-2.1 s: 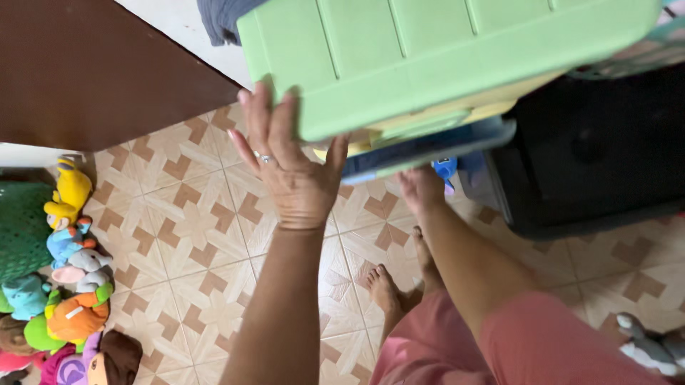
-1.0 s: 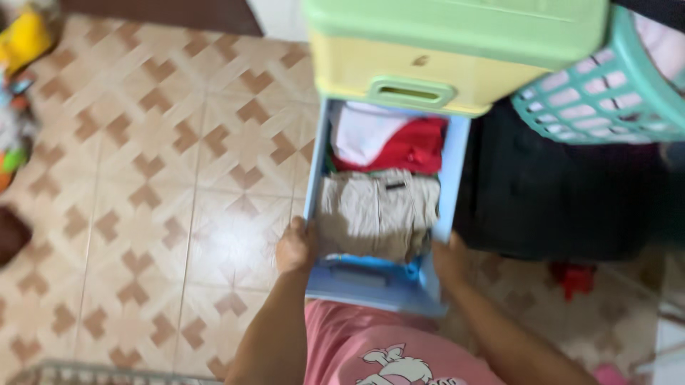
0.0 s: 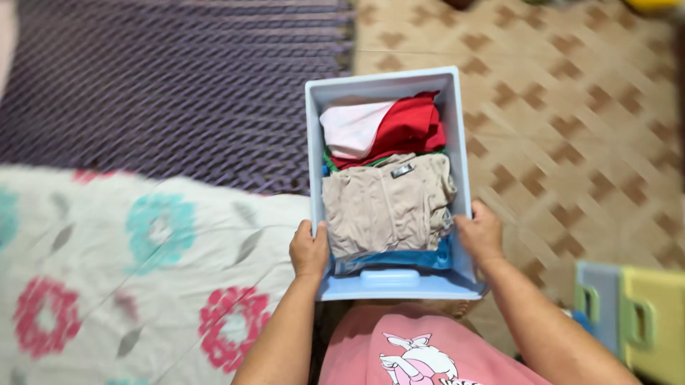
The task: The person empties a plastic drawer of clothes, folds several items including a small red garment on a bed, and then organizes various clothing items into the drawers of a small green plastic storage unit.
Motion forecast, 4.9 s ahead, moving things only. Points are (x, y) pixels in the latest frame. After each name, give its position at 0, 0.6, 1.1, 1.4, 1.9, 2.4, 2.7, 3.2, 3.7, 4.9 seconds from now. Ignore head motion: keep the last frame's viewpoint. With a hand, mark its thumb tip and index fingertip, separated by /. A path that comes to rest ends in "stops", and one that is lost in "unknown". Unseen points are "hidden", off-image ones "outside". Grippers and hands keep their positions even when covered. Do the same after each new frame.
light blue plastic drawer: (390, 184) (291, 142) (292, 136) (291, 142) (283, 131) (271, 120) stops
beige and blue folded clothes bundle: (387, 211) (299, 159) (300, 143) (304, 141) (297, 135) (283, 147) (249, 168) (208, 197) (157, 223) (171, 338)
white pinstriped shirt with red lettering: hidden hidden hidden hidden hidden (221, 92) (221, 92) (300, 135) (220, 116) (131, 280)
stack of multicolored and striped folded clothes: (380, 158) (187, 128) (204, 105) (212, 110) (200, 105) stops
small red garment with pale pink panel: (383, 126) (241, 106) (244, 123) (248, 129) (239, 122) stops
left hand: (322, 224)/(315, 233) (247, 201)/(250, 211) (274, 175)/(277, 184) (297, 180)/(296, 186) (294, 176)/(288, 183) (253, 151)/(262, 154) (232, 177)/(227, 183) (211, 227)/(197, 216) (139, 256)/(144, 237) (170, 212)/(131, 223)
right hand: (458, 215)/(461, 213) (335, 111)/(339, 104) (306, 84)/(305, 79) (303, 91)/(306, 84) (293, 155)/(277, 157) (280, 142)/(255, 141) (267, 140)/(259, 132) (317, 143)/(319, 147) (243, 125)/(242, 122) (251, 146)/(249, 147)

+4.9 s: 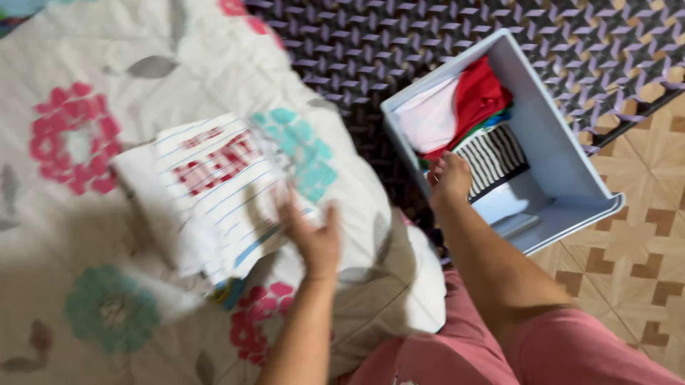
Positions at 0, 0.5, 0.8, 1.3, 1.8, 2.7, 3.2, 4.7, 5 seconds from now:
light blue plastic drawer: (495, 150) (495, 150) (495, 150) (495, 150) (495, 150) (503, 152) outside outside outside
white pinstriped shirt with red lettering: (214, 192) (218, 208) (218, 208) (218, 208) (218, 208) (218, 208) (218, 208) hidden hidden
stack of multicolored and striped folded clothes: (471, 134) (479, 122) (488, 115) (551, 91) (142, 192) (267, 248) (404, 271) hidden hidden
small red garment with pale pink panel: (455, 105) (455, 105) (445, 97) (472, 19) outside (209, 221) (384, 250) hidden hidden
left hand: (336, 202)/(287, 182) (474, 150)/(465, 102) (444, 125)/(445, 105) (461, 101)/(449, 70) (106, 160)/outside (309, 236)/(257, 181) outside/(619, 179) outside outside
right hand: (445, 153)/(441, 150) (489, 167)/(483, 175) (486, 152)/(473, 154) (567, 157)/(533, 139) (315, 186)/(288, 177) (482, 240)/(478, 231) outside outside outside

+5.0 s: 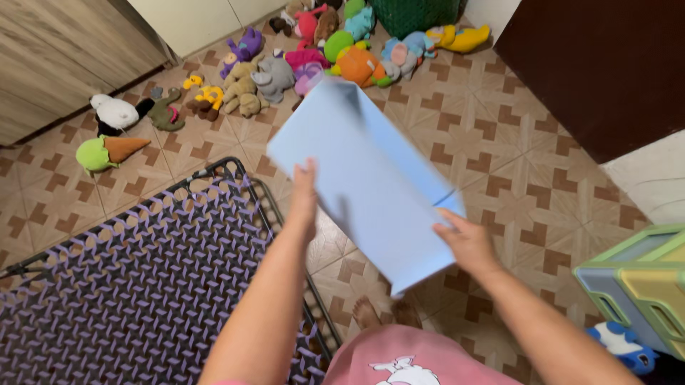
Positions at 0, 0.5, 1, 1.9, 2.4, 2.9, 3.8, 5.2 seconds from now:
light blue plastic drawer: (366, 184) (385, 210) (463, 199) (432, 197) (433, 207) (395, 186) (422, 179) (460, 153)
left hand: (309, 161)/(302, 165) (359, 261)/(352, 244) (394, 271)/(386, 251) (381, 261)/(374, 239) (386, 269)/(375, 247) (357, 233)/(342, 210) (303, 195)/(300, 194) (325, 188)/(326, 201)
right hand: (436, 228)/(438, 212) (418, 272)/(419, 273) (390, 157)/(405, 133) (399, 213)/(413, 180) (435, 223)/(468, 212) (386, 268)/(391, 257) (524, 186)/(493, 175) (579, 174)/(548, 161)

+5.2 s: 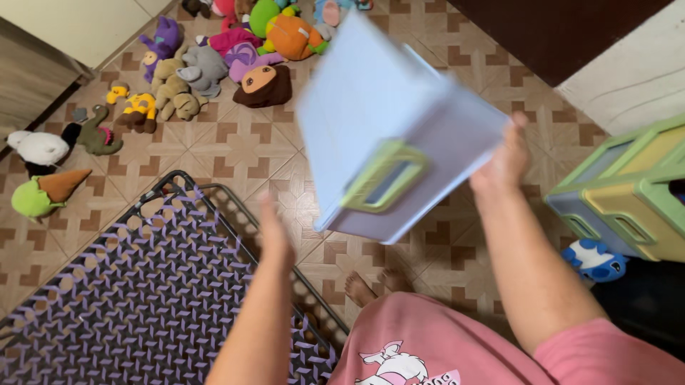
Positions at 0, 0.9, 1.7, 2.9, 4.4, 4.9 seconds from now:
light blue plastic drawer: (391, 128) (467, 198) (438, 187) (376, 179) (399, 203) (368, 155)
left hand: (263, 195)/(274, 204) (352, 257)/(340, 220) (325, 258)/(307, 215) (319, 246)/(291, 218) (174, 220)/(247, 182) (255, 321)/(237, 334)
right hand: (520, 122)/(489, 113) (387, 158)/(415, 138) (374, 261)/(352, 257) (378, 208)/(383, 183) (458, 136)/(440, 134) (442, 149)/(424, 150)

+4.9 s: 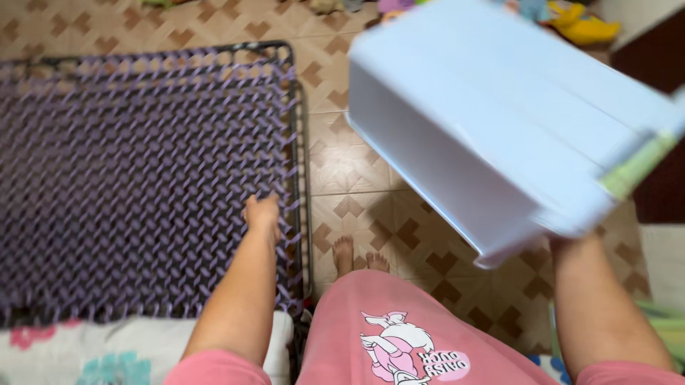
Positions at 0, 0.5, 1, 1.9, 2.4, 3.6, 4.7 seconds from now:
light blue plastic drawer: (503, 123) (302, 177) (219, 258) (234, 263) stops
left hand: (277, 195)/(253, 195) (237, 282)/(233, 285) (248, 338)/(242, 339) (350, 212)/(359, 218) (420, 234)/(413, 202) outside outside
right hand: (569, 165)/(544, 157) (309, 231)/(315, 224) (288, 282)/(283, 284) (463, 193)/(425, 164) (394, 208)/(368, 227) outside outside

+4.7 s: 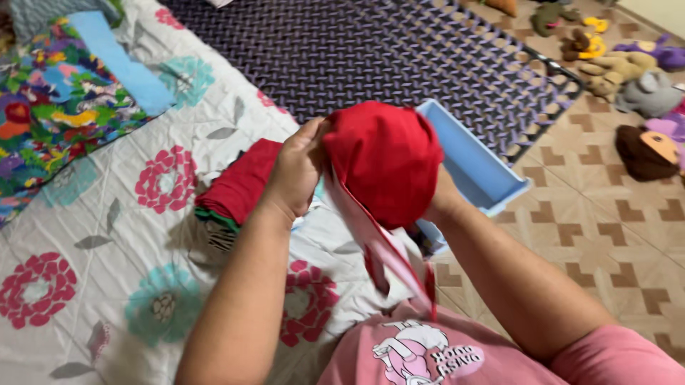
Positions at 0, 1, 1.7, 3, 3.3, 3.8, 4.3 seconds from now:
small red garment with pale pink panel: (380, 176) (636, 317) (669, 342) (644, 359) (605, 350) outside (656, 381)
left hand: (332, 127)/(345, 127) (621, 278)/(634, 282) outside/(660, 340) (654, 334)/(667, 348) (586, 306)/(563, 294) (645, 334)/(658, 344) outside
right hand: (382, 183)/(387, 139) outside outside outside outside outside outside

